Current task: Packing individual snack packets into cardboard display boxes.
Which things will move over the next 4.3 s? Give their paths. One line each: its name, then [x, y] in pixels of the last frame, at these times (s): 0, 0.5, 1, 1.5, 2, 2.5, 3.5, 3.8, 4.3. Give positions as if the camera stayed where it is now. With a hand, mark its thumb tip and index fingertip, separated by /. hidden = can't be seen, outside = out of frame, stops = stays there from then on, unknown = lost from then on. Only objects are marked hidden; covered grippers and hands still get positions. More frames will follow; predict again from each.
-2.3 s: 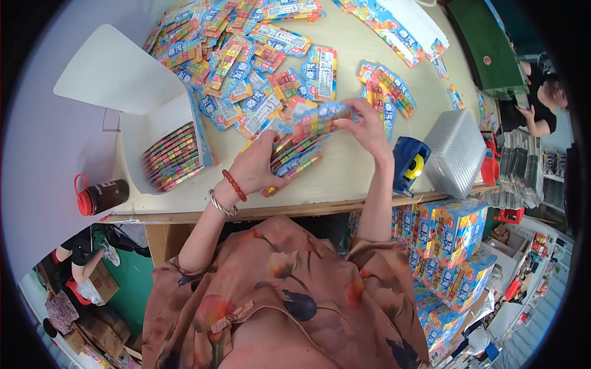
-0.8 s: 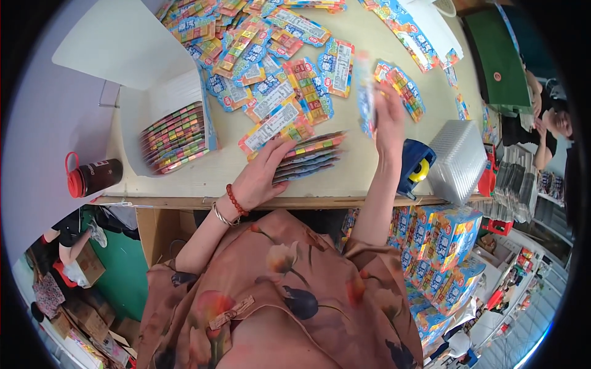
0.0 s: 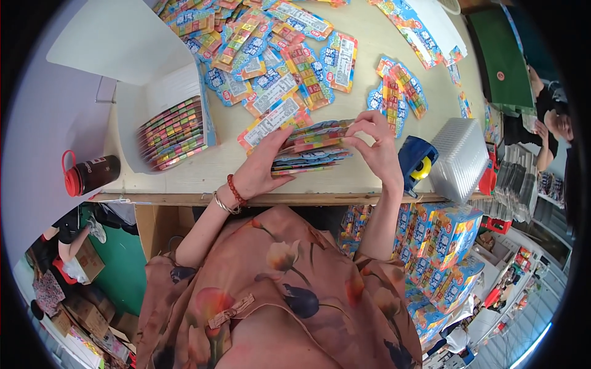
stack of colorful snack packets: [309, 152] [309, 158] [312, 168] [323, 152] [318, 170] [277, 153] stops
colorful candy packet: [321, 130] [366, 146] [316, 150] hidden hidden hidden hidden hidden hidden
left hand: [293, 179]/[290, 127] [292, 174]/[298, 137] [291, 188]/[300, 147] [314, 173]/[298, 114] [305, 186]/[300, 134] [268, 174]/[254, 130] [265, 176]/[231, 115] [266, 175]/[230, 112] unknown
right hand: [343, 147]/[348, 137] [405, 144]/[413, 142] [300, 128]/[299, 115] [340, 128]/[331, 126] [385, 171]/[355, 136] [323, 128]/[305, 127] [323, 136]/[304, 117] [316, 134]/[305, 116] [307, 136]/[304, 116]

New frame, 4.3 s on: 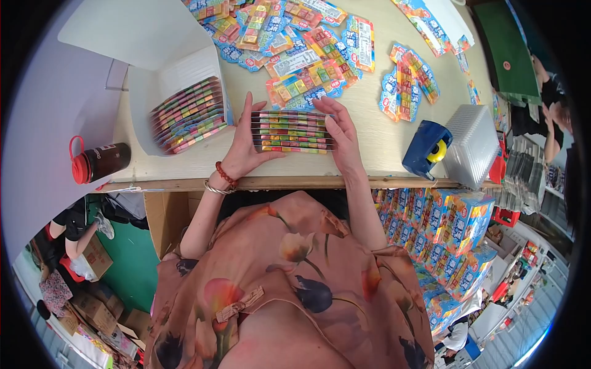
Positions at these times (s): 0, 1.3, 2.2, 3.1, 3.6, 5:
stack of colorful snack packets: [292, 132] [293, 133] [294, 139] [293, 141] [300, 143] [299, 142]
colorful candy packet: [304, 82] [304, 82] [302, 80] [289, 123] hidden hidden
white-backed candy packet: [295, 62] [295, 62] [295, 62] [295, 62] [301, 59] [292, 108]
colorful candy packet: [334, 54] [334, 54] [334, 54] [334, 54] hidden [297, 59]
right hand: [326, 117]/[322, 99] [330, 114]/[321, 101] [326, 80]/[341, 68] [275, 110]/[274, 108] [330, 71]/[301, 66] [307, 46]/[310, 45]

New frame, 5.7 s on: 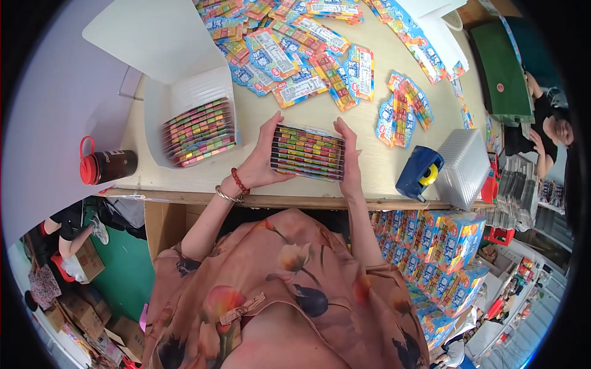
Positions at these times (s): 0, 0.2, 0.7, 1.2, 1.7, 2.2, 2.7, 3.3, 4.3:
stack of colorful snack packets: [307, 153] [304, 151] [311, 158] [169, 77] [183, 84] [183, 85] [184, 87] [193, 85] [193, 83]
left hand: [295, 176]/[277, 112] [291, 172]/[284, 114] [292, 174]/[291, 130] [159, 104]/[134, 62] [181, 110]/[158, 71] [187, 114]/[161, 64] [176, 113]/[161, 67] [183, 103]/[168, 73] [173, 85]/[182, 78]
right hand: [349, 148]/[339, 121] [322, 193]/[337, 125] [330, 178]/[334, 134] [208, 92]/[184, 41] [206, 95]/[192, 48] [207, 96]/[175, 53] [200, 82]/[176, 54] [214, 58]/[207, 60] [213, 67]/[216, 70]

